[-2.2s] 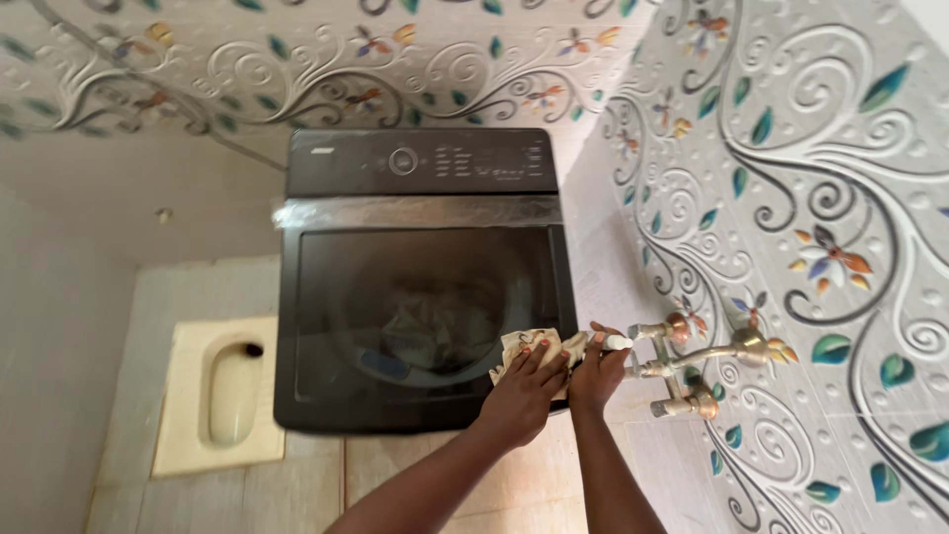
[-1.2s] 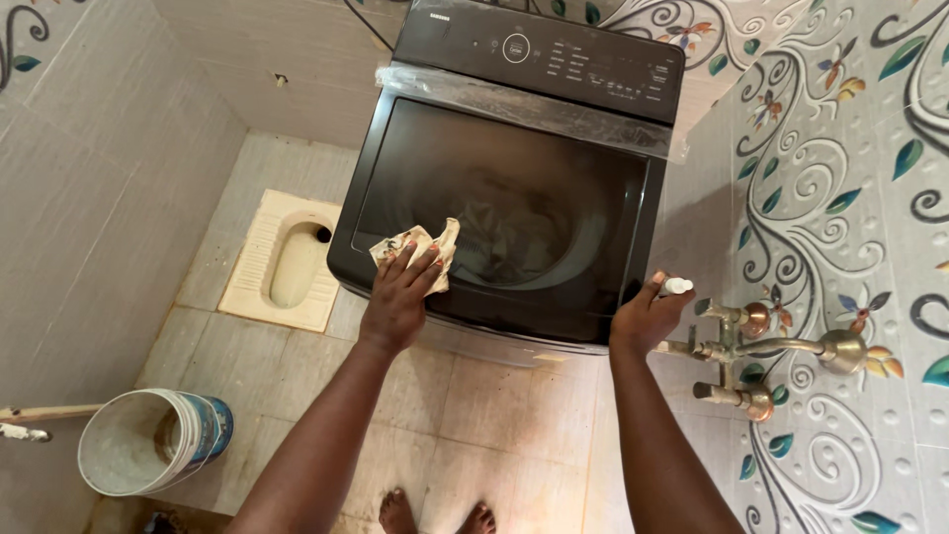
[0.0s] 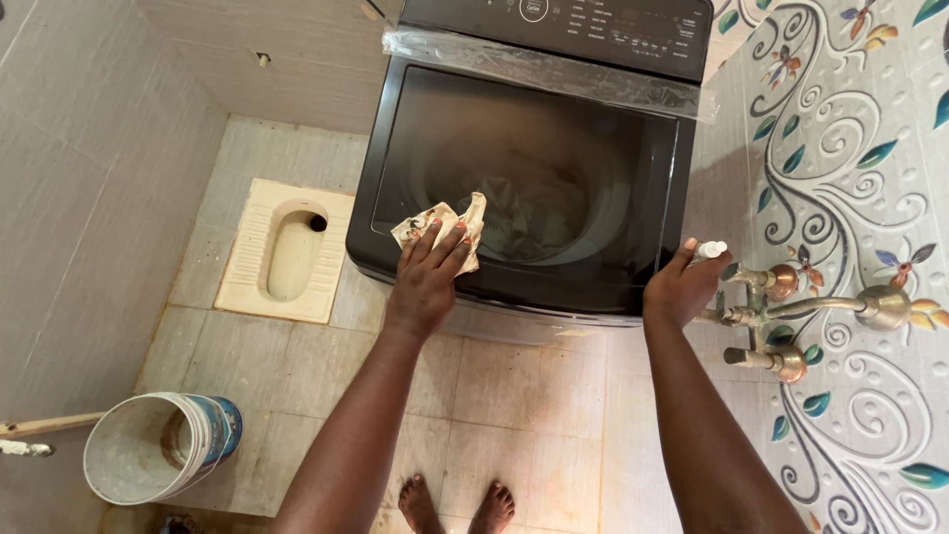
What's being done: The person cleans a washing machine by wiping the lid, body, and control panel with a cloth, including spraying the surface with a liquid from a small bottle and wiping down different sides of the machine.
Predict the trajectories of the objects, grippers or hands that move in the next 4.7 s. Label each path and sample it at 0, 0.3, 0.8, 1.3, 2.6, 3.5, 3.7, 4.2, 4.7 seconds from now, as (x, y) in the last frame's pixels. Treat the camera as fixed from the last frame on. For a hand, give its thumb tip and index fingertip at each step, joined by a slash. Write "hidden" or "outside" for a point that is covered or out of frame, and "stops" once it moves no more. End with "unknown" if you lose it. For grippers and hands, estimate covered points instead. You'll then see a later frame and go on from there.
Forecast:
cream patterned cloth: (442, 233) (441, 233) (441, 232) (442, 235) (427, 249) (425, 246) (424, 246) (455, 349) (452, 367)
small white spray bottle: (706, 252) (707, 252) (703, 252) (700, 254) (721, 247) (754, 267) (654, 325) (505, 330) (466, 346)
left hand: (448, 267)/(468, 240) (449, 268)/(468, 241) (448, 268)/(468, 240) (450, 271)/(469, 242) (437, 280)/(451, 254) (435, 265)/(441, 260) (432, 262)/(439, 255) (434, 349)/(439, 337) (464, 364)/(471, 336)
right hand: (693, 240)/(713, 249) (693, 240)/(717, 249) (690, 239)/(712, 246) (687, 242)/(704, 249) (695, 242)/(745, 245) (736, 256)/(770, 250) (641, 316)/(655, 312) (493, 337)/(504, 317) (460, 355)/(471, 339)

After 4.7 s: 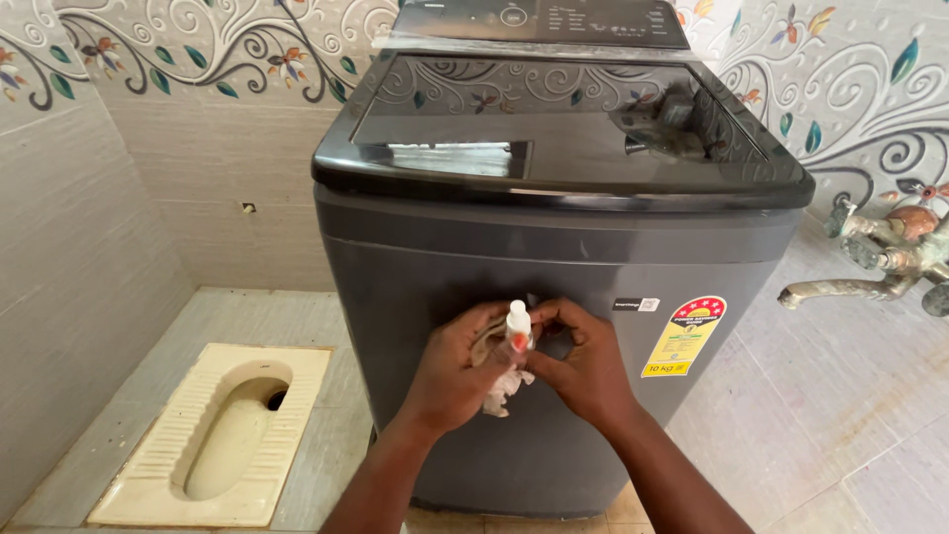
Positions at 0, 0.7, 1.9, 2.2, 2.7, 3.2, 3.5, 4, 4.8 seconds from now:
cream patterned cloth: (500, 371) (501, 362) (631, 258) (625, 250) (626, 233) (623, 228) (618, 226) (622, 230) (623, 222)
small white spray bottle: (517, 329) (465, 366) (365, 414) (400, 409) (398, 383) (402, 349) (382, 307) (441, 309) (350, 229)
left hand: (521, 342)/(523, 315) (442, 368)/(474, 348) (333, 386)/(379, 403) (370, 378)/(409, 397) (378, 347)/(408, 376) (371, 309)/(414, 344) (344, 264)/(387, 294) (415, 261)/(453, 306) (313, 167)/(359, 223)
right hand: (509, 354)/(523, 325) (514, 378)/(510, 340) (628, 248)/(657, 224) (625, 243)/(650, 225) (633, 229)/(660, 216) stops

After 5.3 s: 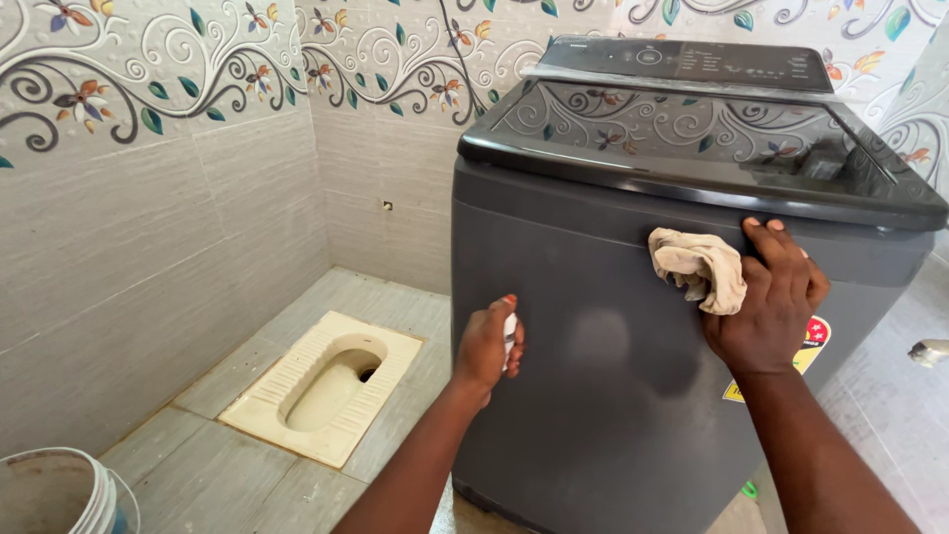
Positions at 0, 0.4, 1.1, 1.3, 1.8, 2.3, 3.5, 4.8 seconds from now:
cream patterned cloth: (700, 267) (685, 283) (540, 383) (543, 378) (556, 366) (555, 373) (487, 256) (553, 191)
small white spray bottle: (509, 335) (513, 340) (539, 329) (549, 324) (564, 317) (603, 327) (721, 315) (713, 316)
left hand: (507, 293)/(517, 340) (528, 351)/(524, 337) (528, 362)/(531, 356) (537, 372)/(540, 359) (546, 359)/(552, 351) (539, 351)/(544, 347) (516, 270)/(476, 236) (602, 197)/(547, 165)
right hand: (709, 269)/(736, 262) (684, 298)/(703, 272) (546, 389)/(539, 371) (549, 381)/(546, 352) (562, 373)/(559, 344) (602, 337)/(609, 338) (699, 315)/(725, 295) (695, 317)/(722, 297)

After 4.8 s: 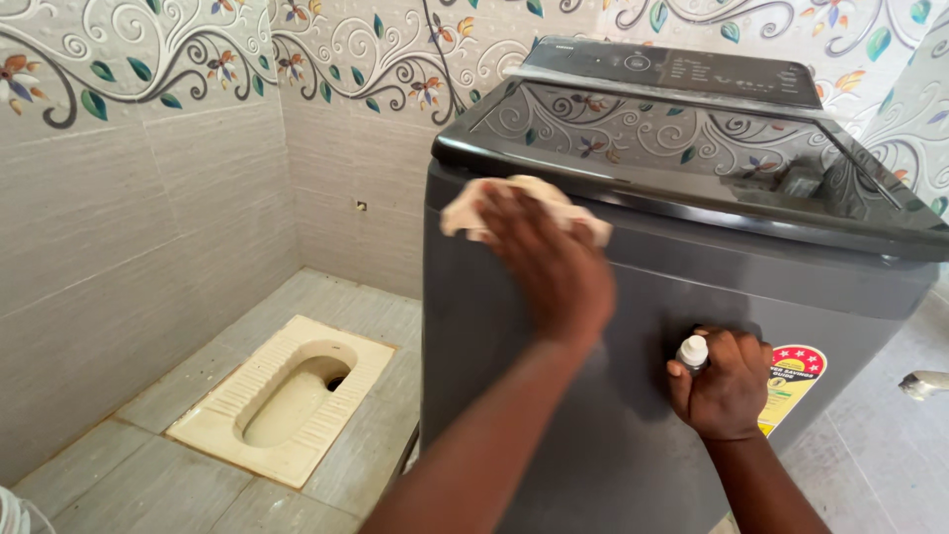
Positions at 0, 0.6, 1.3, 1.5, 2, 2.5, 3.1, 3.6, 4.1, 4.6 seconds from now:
cream patterned cloth: (519, 212) (488, 213) (539, 218) (618, 233) (473, 196) (548, 263) (442, 319) (449, 223) (509, 289) (438, 203)
left hand: (574, 220)/(512, 183) (525, 237)/(512, 200) (576, 242)/(544, 196) (648, 261)/(635, 217) (502, 229)/(492, 184) (591, 298)/(556, 248) (468, 327)/(442, 300) (475, 227)/(432, 201) (537, 326)/(528, 279) (434, 201)/(429, 188)

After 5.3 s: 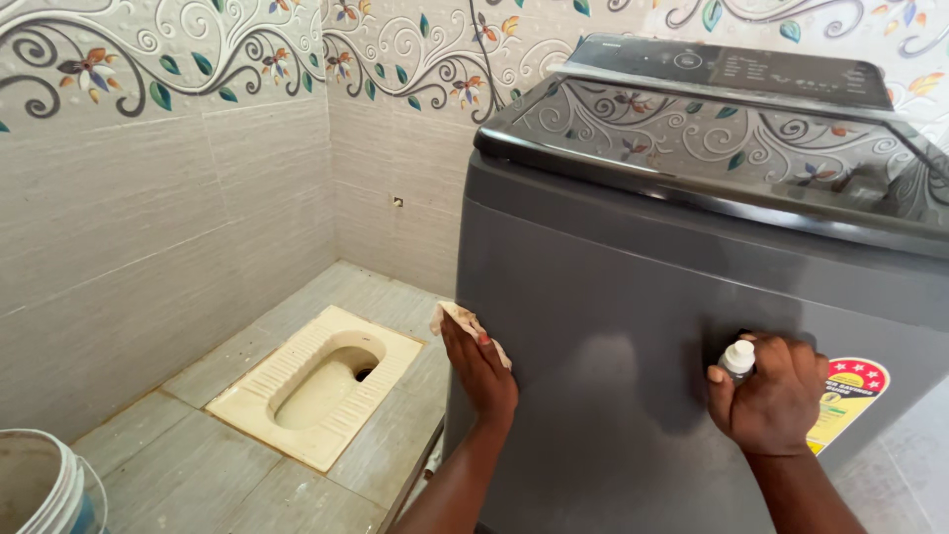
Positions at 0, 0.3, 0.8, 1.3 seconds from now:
cream patterned cloth: (472, 329) (484, 248) (535, 238) (531, 241)
small white spray bottle: (737, 360) (733, 362) (761, 380) (768, 450)
left hand: (483, 337)/(452, 316) (511, 255)/(468, 228) (571, 277)/(564, 225) (567, 283)/(560, 229)
right hand: (712, 360)/(744, 342) (710, 362)/(742, 342) (741, 382)/(767, 360) (858, 413)/(763, 451)

